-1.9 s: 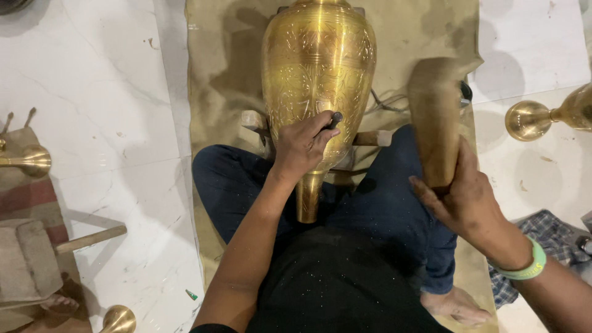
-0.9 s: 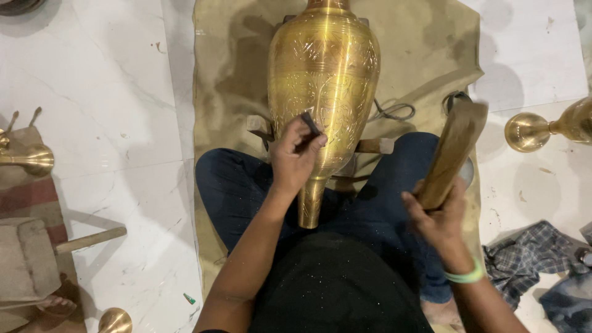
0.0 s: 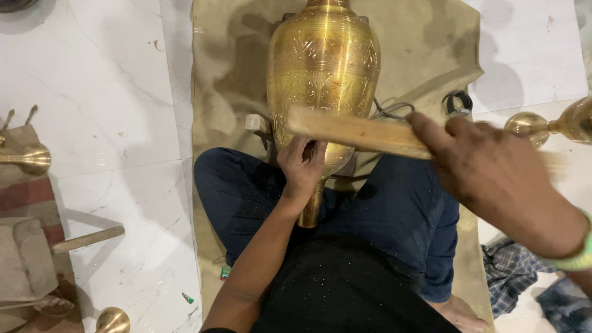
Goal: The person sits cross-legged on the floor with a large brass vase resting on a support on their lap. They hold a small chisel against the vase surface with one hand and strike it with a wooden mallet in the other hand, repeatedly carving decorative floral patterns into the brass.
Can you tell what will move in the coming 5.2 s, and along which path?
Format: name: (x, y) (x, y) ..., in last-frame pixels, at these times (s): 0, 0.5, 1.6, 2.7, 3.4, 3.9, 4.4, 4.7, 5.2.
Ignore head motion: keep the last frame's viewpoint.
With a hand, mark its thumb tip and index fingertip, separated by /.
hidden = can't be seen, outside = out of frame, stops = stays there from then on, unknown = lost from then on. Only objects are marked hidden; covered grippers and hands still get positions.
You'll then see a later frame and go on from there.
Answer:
wooden mallet stick: (398, 139) (381, 131) (404, 106) (377, 143) (387, 145) (384, 149) (389, 141) (398, 133) (430, 123)
small dark metal chisel: (310, 148) (309, 146) (315, 136) (314, 141) (321, 136) (323, 137) (327, 130) stops
left hand: (325, 133)/(318, 126) (327, 135)/(318, 130) (331, 138)/(316, 126) (331, 138)/(319, 121) (334, 139)/(323, 122) (333, 138)/(326, 123) (335, 138)/(328, 121) stops
right hand: (443, 153)/(425, 125) (428, 166)/(410, 104) (426, 153)/(439, 96) (417, 190)/(414, 134) (413, 197)/(419, 140) (410, 196)/(415, 141) (411, 192)/(421, 142) (412, 185)/(427, 139) (404, 172)/(435, 119)

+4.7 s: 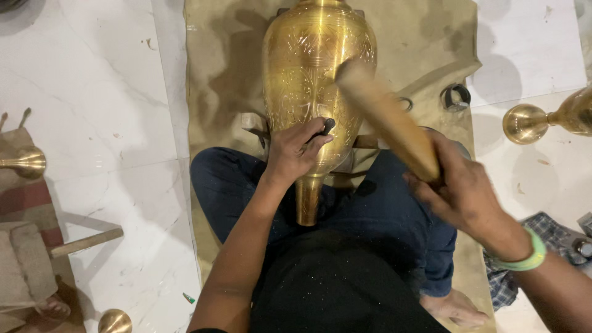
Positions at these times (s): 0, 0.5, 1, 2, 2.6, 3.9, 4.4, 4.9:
wooden mallet stick: (396, 128) (428, 118) (429, 122) (430, 151) (428, 122) (408, 115) (400, 127) (437, 158)
small dark metal chisel: (327, 127) (328, 126) (332, 125) (323, 117) (341, 119) (346, 119) (348, 121) (326, 107)
left hand: (333, 137)/(327, 121) (332, 137)/(329, 119) (334, 138)/(332, 120) (332, 131)/(328, 107) (339, 131)/(344, 106) (343, 132)/(350, 109) (343, 132)/(352, 111) (334, 123)/(327, 96)
right hand: (410, 180)/(425, 133) (402, 167)/(432, 113) (406, 174)/(433, 130) (390, 194)/(411, 171) (404, 155)/(424, 132) (409, 164)/(420, 125) (413, 175)/(427, 134) (394, 191)/(419, 174)

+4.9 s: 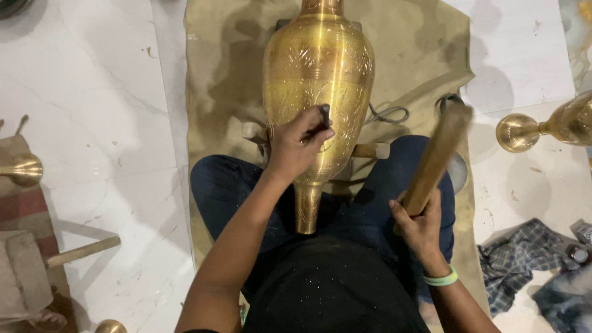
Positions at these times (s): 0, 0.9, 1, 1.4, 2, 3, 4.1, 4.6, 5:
wooden mallet stick: (434, 166) (374, 118) (380, 96) (379, 97) (374, 120) (366, 112) (356, 112) (368, 116) (382, 129)
right hand: (392, 199)/(416, 182) (424, 151)/(414, 112) (409, 151)/(415, 99) (404, 156)/(409, 100) (417, 155)/(411, 103) (414, 151)/(404, 99) (406, 151)/(391, 97) (414, 153)/(404, 106) (421, 172)/(412, 117)

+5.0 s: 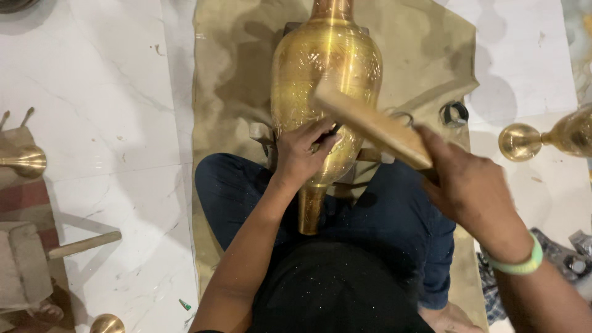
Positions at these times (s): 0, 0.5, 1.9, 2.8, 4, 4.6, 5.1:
wooden mallet stick: (387, 133) (447, 239) (435, 147) (380, 85) (415, 48) (389, 67) (446, 54)
small dark metal chisel: (332, 130) (271, 191) (338, 89) (341, 93) (348, 91) (349, 93) (351, 95)
left hand: (342, 133)/(337, 113) (281, 189)/(274, 174) (349, 101)/(339, 75) (347, 98)/(339, 77) (353, 105)/(348, 78) (354, 107)/(350, 81) (356, 110)/(353, 81)
right hand: (424, 178)/(417, 122) (425, 244)/(439, 241) (394, 170)/(419, 153) (429, 125)/(421, 87) (421, 119)/(444, 57) (432, 128)/(432, 76) (429, 115)/(454, 62)

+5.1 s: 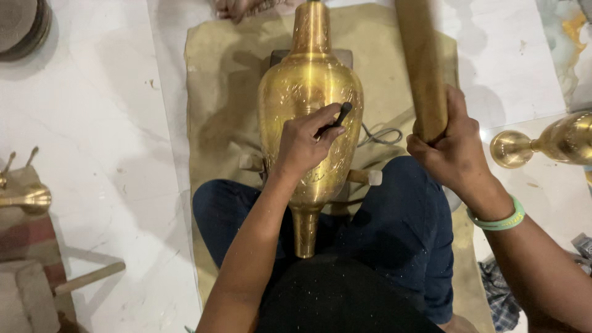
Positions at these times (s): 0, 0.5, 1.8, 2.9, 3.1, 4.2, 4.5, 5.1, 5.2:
wooden mallet stick: (426, 74) (388, 90) (410, 120) (374, 118) (374, 118) (418, 105) (382, 123) (382, 128) (433, 109)
small dark metal chisel: (339, 116) (340, 118) (331, 122) (335, 126) (337, 126) (340, 126) stops
left hand: (345, 129)/(340, 103) (346, 130)/(341, 105) (338, 137)/(329, 112) (342, 137)/(340, 111) (342, 138)/(343, 111) (341, 139)/(342, 114) (341, 141)/(345, 113) (342, 143)/(347, 119) (341, 144)/(346, 118)
right hand: (415, 132)/(435, 81) (417, 158)/(417, 104) (393, 182)/(415, 148) (417, 172)/(409, 124) (419, 170)/(410, 126) (407, 169)/(431, 120) (408, 179)/(413, 135) (408, 187)/(412, 141) (406, 171)/(435, 130)

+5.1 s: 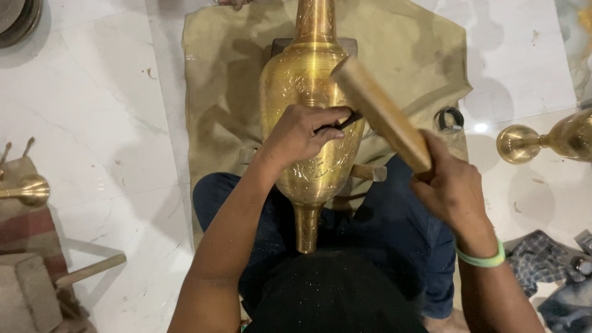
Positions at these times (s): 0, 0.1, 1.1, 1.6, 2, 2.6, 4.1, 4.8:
wooden mallet stick: (387, 120) (441, 101) (387, 129) (394, 136) (441, 139) (419, 146) (421, 132) (474, 150)
small dark metal chisel: (346, 121) (346, 122) (346, 124) (348, 125) (346, 125) (345, 122) (346, 124) (301, 86)
left hand: (346, 136)/(351, 111) (344, 137)/(350, 111) (344, 138)/(353, 113) (343, 140)/(354, 117) (342, 140)/(354, 114) (341, 136)/(354, 112) (340, 136)/(354, 113) (312, 108)/(305, 77)
right hand: (411, 181)/(417, 135) (410, 165)/(441, 124) (405, 191)/(414, 149) (400, 195)/(418, 156) (395, 205)/(418, 169) (399, 204)/(424, 162) (397, 190)/(423, 155) (424, 194)/(454, 174)

